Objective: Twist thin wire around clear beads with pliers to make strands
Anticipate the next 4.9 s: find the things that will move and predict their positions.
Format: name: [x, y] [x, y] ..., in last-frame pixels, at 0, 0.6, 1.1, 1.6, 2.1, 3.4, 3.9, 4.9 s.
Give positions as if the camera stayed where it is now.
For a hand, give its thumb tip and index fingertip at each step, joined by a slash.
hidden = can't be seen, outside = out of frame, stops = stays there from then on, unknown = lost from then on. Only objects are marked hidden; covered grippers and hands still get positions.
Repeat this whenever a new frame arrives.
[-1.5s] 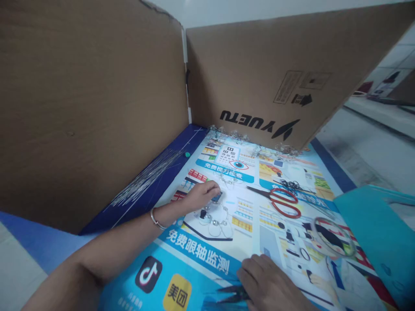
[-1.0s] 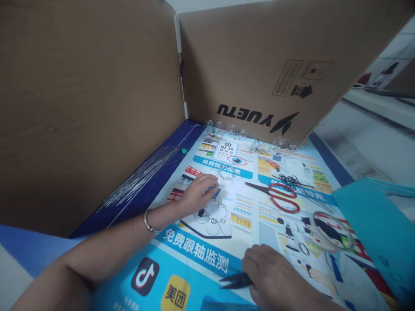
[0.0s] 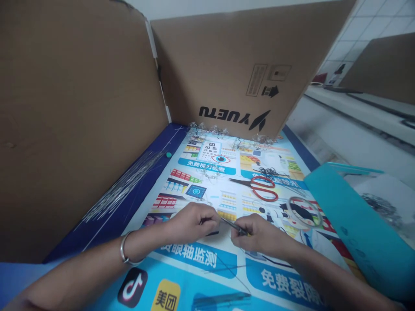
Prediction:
small black pliers: [236, 227] [228, 208] [222, 189] [225, 189] [227, 189] [222, 198] [220, 201] [221, 207]
wire strand with clear beads: [214, 232] [213, 220] [203, 211] [204, 212] [206, 213] [199, 213] stops
left hand: [214, 223]/[216, 233] [206, 214]/[207, 217] [202, 196]/[206, 200] [211, 197]/[209, 201] [212, 199]/[209, 203] [201, 183]/[199, 190] [203, 185]/[201, 191] [204, 192]/[205, 200]
right hand: [234, 241]/[237, 246] [225, 219]/[225, 222] [212, 198]/[215, 200] [214, 195]/[217, 197] [215, 195]/[217, 198] [227, 195]/[224, 190] [227, 197]/[222, 193] [224, 208]/[222, 211]

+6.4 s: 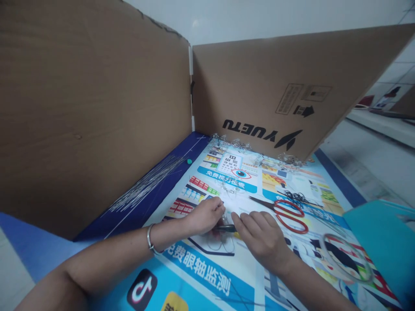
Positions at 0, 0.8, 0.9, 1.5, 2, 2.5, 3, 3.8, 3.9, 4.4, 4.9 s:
small black pliers: [230, 228] [230, 229] [230, 229] [230, 228] [234, 234] [233, 232] [239, 212] [241, 216] [245, 211] [254, 210] [250, 216]
wire strand with clear beads: [215, 233] [216, 235] [216, 235] [216, 235] [221, 242] [220, 241] [222, 233] [222, 233] [221, 228] stops
left hand: [229, 207]/[225, 215] [229, 208]/[224, 217] [229, 208]/[224, 216] [226, 206]/[224, 214] [218, 225]/[226, 224] [218, 221]/[223, 220] [229, 211]/[225, 220] [228, 214]/[225, 221] [226, 207]/[224, 215] [218, 216]/[224, 208] [217, 214]/[219, 217]
right hand: [241, 224]/[232, 217] [238, 225]/[233, 218] [239, 225]/[233, 218] [241, 225]/[235, 221] [243, 238]/[240, 242] [242, 235]/[238, 237] [232, 218]/[232, 219] [233, 220]/[235, 224] [236, 216]/[236, 219] [243, 214]/[245, 217] [242, 218]/[244, 223]

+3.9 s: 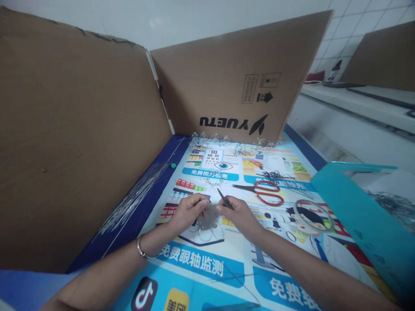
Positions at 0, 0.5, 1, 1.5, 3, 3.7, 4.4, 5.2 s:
small black pliers: [225, 200] [233, 197] [231, 203] [230, 204] [228, 209] [226, 214] [230, 208] [230, 206]
wire strand with clear beads: [207, 221] [211, 219] [210, 221] [213, 223] [210, 225] [209, 228] [213, 228] [214, 228]
left hand: [208, 201]/[208, 208] [205, 211]/[210, 202] [204, 209]/[206, 211] [206, 209]/[209, 208] [211, 202]/[207, 214] [212, 204]/[210, 214] stops
right hand: [218, 207]/[219, 209] [224, 203]/[227, 206] [224, 207]/[227, 211] [224, 207]/[228, 213] [222, 211]/[224, 213] [224, 215]/[221, 214] [223, 210]/[227, 215] [224, 209]/[225, 212]

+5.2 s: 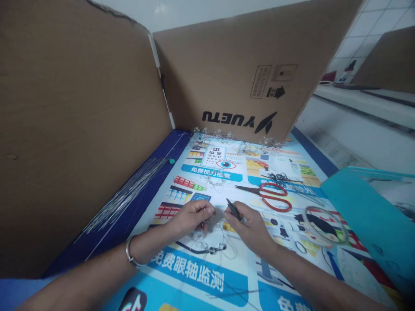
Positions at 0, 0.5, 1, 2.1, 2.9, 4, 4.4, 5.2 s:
small black pliers: [234, 210] [234, 210] [232, 211] [230, 228] [229, 225] [227, 225] stops
left hand: [216, 210]/[211, 218] [216, 209]/[211, 219] [218, 223]/[219, 225] [216, 215]/[215, 223] [215, 215]/[216, 220] [214, 216]/[215, 220] stops
right hand: [227, 213]/[228, 217] [227, 213]/[229, 218] [225, 214]/[226, 218] [237, 230]/[235, 228] stops

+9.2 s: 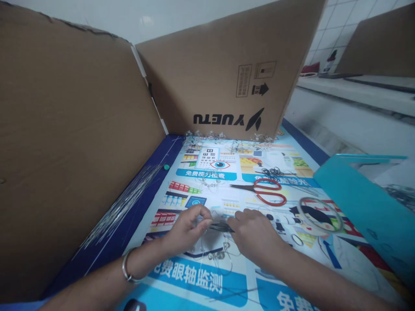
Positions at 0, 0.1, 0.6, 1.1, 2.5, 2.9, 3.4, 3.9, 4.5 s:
small black pliers: [222, 226] [222, 226] [222, 227] [221, 227] [219, 225] [221, 224] [219, 225] [220, 217] [237, 209]
wire strand with clear beads: [217, 244] [217, 243] [217, 243] [217, 243] [218, 242] [215, 243] [212, 243] [206, 235] [200, 236]
left hand: [210, 221]/[209, 225] [210, 219]/[209, 224] [209, 219]/[207, 224] [209, 220]/[207, 224] [207, 220]/[203, 224] [208, 217]/[204, 222] [207, 215]/[203, 221] [206, 208]/[201, 213] [203, 209]/[204, 215]
right hand: [236, 229]/[233, 230] [236, 230]/[233, 230] [235, 230]/[232, 229] [236, 230]/[230, 229] [237, 229]/[232, 229] [239, 228]/[234, 228] [237, 229]/[231, 229] [237, 219]/[232, 220] [245, 212]/[244, 215]

